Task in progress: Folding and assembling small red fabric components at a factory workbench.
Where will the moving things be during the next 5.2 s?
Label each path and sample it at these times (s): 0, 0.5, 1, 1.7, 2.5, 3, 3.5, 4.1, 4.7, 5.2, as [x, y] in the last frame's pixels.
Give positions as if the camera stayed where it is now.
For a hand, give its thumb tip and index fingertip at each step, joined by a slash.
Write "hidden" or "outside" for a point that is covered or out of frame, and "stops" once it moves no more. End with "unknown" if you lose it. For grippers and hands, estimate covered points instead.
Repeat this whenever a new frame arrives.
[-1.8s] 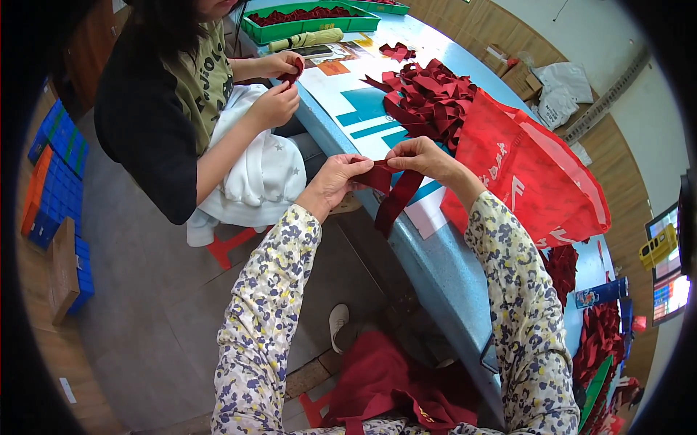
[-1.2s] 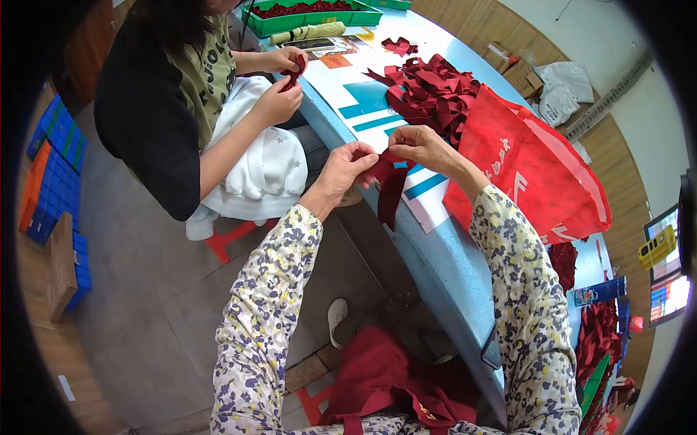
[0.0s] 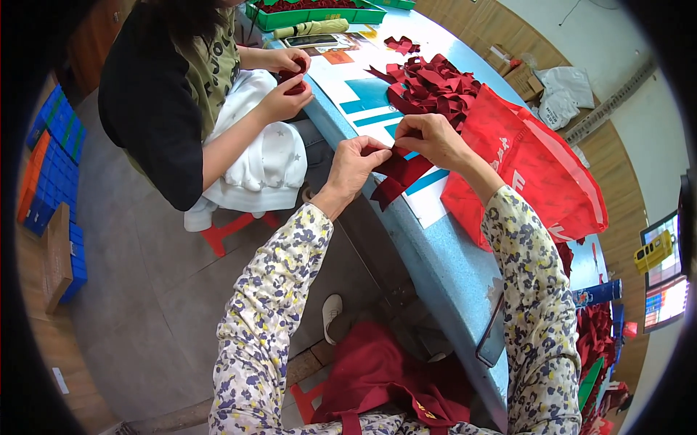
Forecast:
dark red ribbon: [399, 167] [397, 170] [394, 169] [380, 158] [373, 160] [396, 186] [497, 300] [557, 374] [557, 390] [559, 396]
left hand: [388, 152]/[388, 149] [389, 153]/[388, 152] [386, 152]/[383, 154] [378, 140]/[379, 143] [367, 134]/[374, 143] [402, 161]/[400, 165] [501, 276]/[494, 272] [553, 370]/[553, 357] [565, 384]/[569, 373] [565, 389]/[569, 379]
right hand: [401, 142]/[402, 140] [400, 145]/[401, 141] [400, 155]/[396, 146] [395, 160]/[391, 155] [395, 165]/[389, 158] [421, 194]/[415, 185] [507, 325]/[515, 317] [538, 400]/[553, 395] [543, 404]/[550, 401] [563, 396]/[565, 389]

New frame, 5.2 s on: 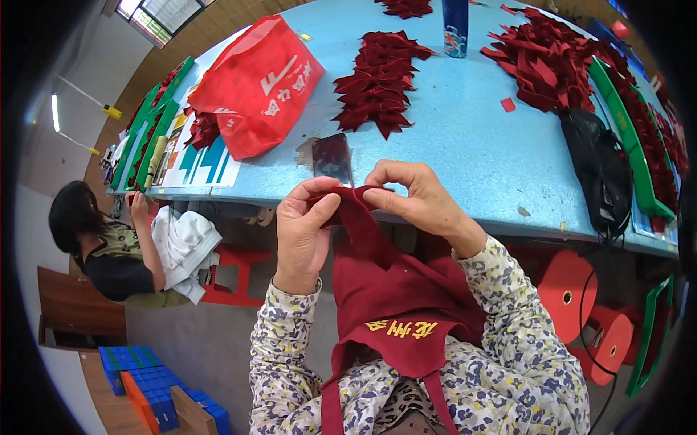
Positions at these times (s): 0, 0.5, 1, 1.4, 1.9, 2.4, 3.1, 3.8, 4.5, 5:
dark red ribbon: [353, 208] [419, 171] [409, 161] [402, 164] [401, 174] [426, 180] [443, 197] [432, 208] [418, 208] [409, 198]
left hand: [330, 198]/[333, 182] [402, 167]/[404, 154] [386, 148]/[390, 144] [386, 148]/[392, 146] [378, 154]/[386, 153] [406, 164]/[415, 159] [435, 229]/[437, 212] [416, 212]/[420, 206] [411, 215]/[415, 207] [405, 202]/[408, 197]
right hand: [373, 196]/[365, 188] [442, 148]/[436, 140] [421, 189]/[417, 182] [412, 192]/[409, 190] [409, 205]/[406, 204] [418, 205]/[414, 200] [441, 171]/[440, 155] [435, 165]/[428, 153] [425, 160]/[417, 152] [430, 166]/[422, 157]

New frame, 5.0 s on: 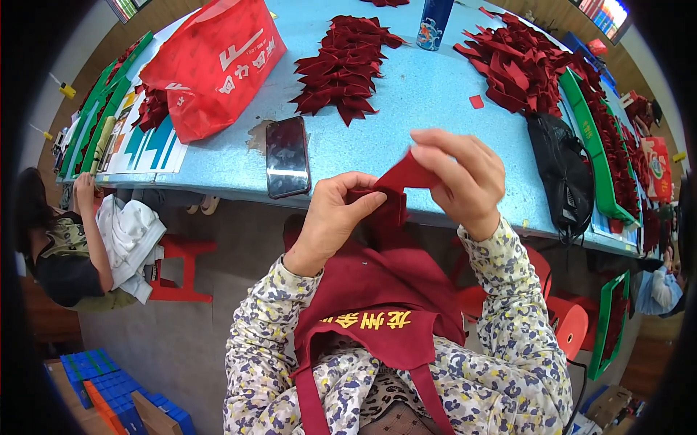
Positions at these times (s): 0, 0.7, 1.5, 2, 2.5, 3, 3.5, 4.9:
dark red ribbon: [393, 191] [377, 171] [396, 196] [393, 204] [394, 199] [391, 176] [401, 180] [406, 198]
left hand: [384, 196]/[387, 190] [360, 170]/[362, 149] [386, 191]/[382, 172] [384, 187]/[387, 176] [389, 183]/[389, 165] [381, 166]/[377, 146] [393, 173]/[386, 153] [392, 191]/[390, 175]
right hand: [423, 158]/[420, 147] [456, 380]/[448, 390] [405, 190]/[407, 179] [400, 196]/[403, 184] [401, 187]/[398, 171] [415, 176]/[400, 163] [417, 181]/[401, 170] [409, 191]/[405, 182]

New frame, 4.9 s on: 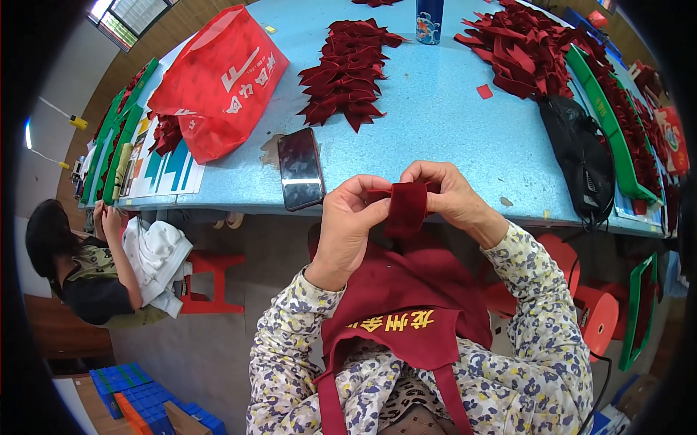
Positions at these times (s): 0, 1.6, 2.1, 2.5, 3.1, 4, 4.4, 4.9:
dark red ribbon: [406, 206] [315, 199] [223, 255] [214, 267] [209, 282] stops
left hand: [391, 201]/[388, 185] [309, 225]/[309, 216] [221, 277]/[218, 271] [216, 288]/[209, 287] [200, 290]/[193, 295] [192, 286]/[186, 287] stops
right hand: [408, 198]/[405, 190] [314, 180]/[308, 182] [220, 237]/[221, 241] [213, 255]/[214, 257] [213, 268]/[217, 273] stops

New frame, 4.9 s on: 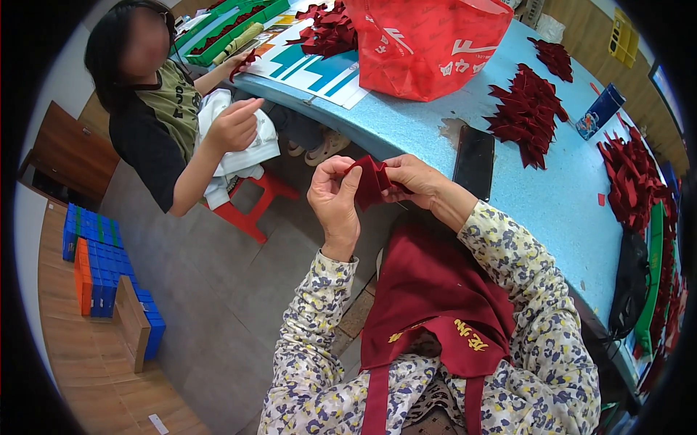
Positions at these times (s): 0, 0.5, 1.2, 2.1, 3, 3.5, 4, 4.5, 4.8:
dark red ribbon: [369, 179] [368, 181] [386, 182] [383, 178] [388, 190] [388, 196] [394, 197] [397, 198] [390, 198]
left hand: [358, 169]/[347, 167] [357, 171]/[345, 171] [325, 185]/[336, 164] [371, 169]/[356, 166] [381, 185]/[371, 173] [378, 189]/[378, 186] [384, 197]/[395, 187] [379, 203]/[378, 197] [383, 207]/[383, 200]
right hand: [375, 173]/[372, 178] [372, 173]/[371, 179] [371, 171]/[369, 177] [382, 160]/[378, 170] [384, 168]/[381, 178] [381, 177]/[380, 182] [383, 177]/[386, 184] [383, 178]/[382, 185] [377, 187]/[371, 190]

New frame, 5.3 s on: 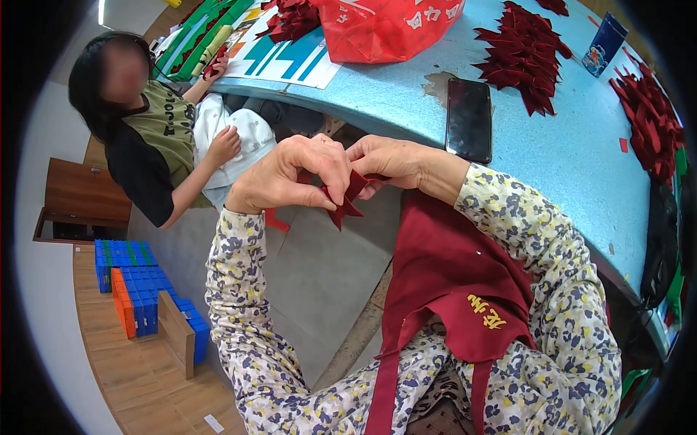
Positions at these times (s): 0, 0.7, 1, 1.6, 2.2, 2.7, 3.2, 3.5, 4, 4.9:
dark red ribbon: [348, 191] [357, 193] [347, 198] [359, 205] [351, 227] [335, 243] [324, 240] [326, 236] [340, 227] [351, 206]
left hand: [334, 212]/[334, 203] [337, 224]/[343, 216] [322, 226]/[328, 219] [335, 234]/[332, 229] [332, 272]/[333, 268] [329, 285]/[320, 273] [306, 270]/[307, 258] [297, 268]/[301, 262] [321, 246]/[318, 239] [333, 210]/[329, 206]
right hand: [341, 176]/[334, 182] [347, 187]/[343, 188] [336, 192]/[331, 192] [352, 198]/[344, 202] [336, 219]/[331, 222] [328, 234]/[319, 236] [314, 231]/[311, 234] [315, 229]/[314, 231] [329, 223]/[326, 226] [344, 208]/[346, 205]

